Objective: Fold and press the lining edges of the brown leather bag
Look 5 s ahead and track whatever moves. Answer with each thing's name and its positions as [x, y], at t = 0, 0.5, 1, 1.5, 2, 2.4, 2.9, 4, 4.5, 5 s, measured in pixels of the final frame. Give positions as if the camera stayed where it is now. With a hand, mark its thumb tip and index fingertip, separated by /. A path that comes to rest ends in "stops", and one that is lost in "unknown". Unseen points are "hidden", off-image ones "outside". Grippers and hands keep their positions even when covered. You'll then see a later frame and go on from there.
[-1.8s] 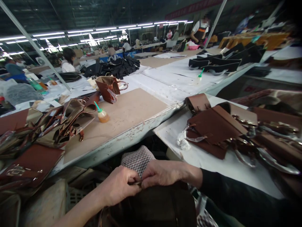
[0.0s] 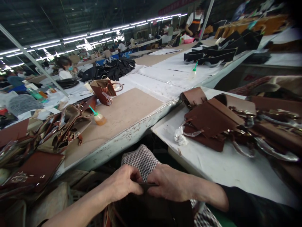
brown leather bag with olive lining: [151, 209] [151, 212] [148, 212] [150, 212] [151, 206] [148, 206] [147, 206] [139, 198] [140, 200] [145, 197]
left hand: [141, 193]/[139, 187] [141, 196]/[139, 188] [139, 198]/[137, 189] [139, 203]/[137, 192] [140, 196]/[137, 187] [139, 195]/[137, 185] [137, 187]/[136, 188] [119, 180]/[119, 186] [116, 180]/[112, 191] [105, 203]/[98, 224]
right hand: [152, 193]/[156, 196] [152, 196]/[153, 195] [146, 189]/[157, 191] [143, 188]/[144, 188] unknown

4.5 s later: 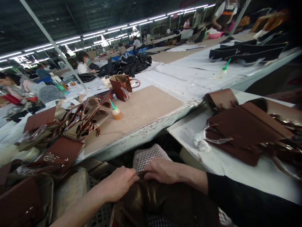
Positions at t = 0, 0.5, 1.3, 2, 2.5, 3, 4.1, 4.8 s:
brown leather bag with olive lining: [165, 203] [173, 202] [174, 195] [184, 202] [184, 208] [186, 203] [191, 206] [187, 211]
left hand: [138, 177]/[133, 187] [132, 199]/[124, 218] [138, 193]/[138, 198] [143, 199]/[138, 207] [146, 207]/[141, 213] [142, 195]/[145, 206] [150, 205]/[151, 204] [140, 208]/[141, 214]
right hand: [147, 178]/[149, 181] [164, 174]/[169, 181] [152, 174]/[154, 178] [157, 191]/[146, 188] [146, 199]/[143, 197] [149, 191]/[146, 196] [157, 194]/[158, 197] [154, 194]/[150, 195]

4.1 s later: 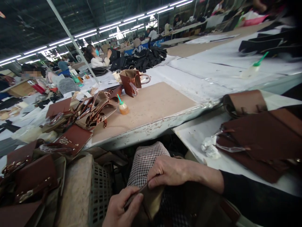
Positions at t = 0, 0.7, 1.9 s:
left hand: [142, 195]/[145, 195] [133, 196]/[134, 200] [141, 198]/[141, 186]
right hand: [150, 187]/[151, 190] [148, 187]/[144, 187] [168, 169]/[159, 167]

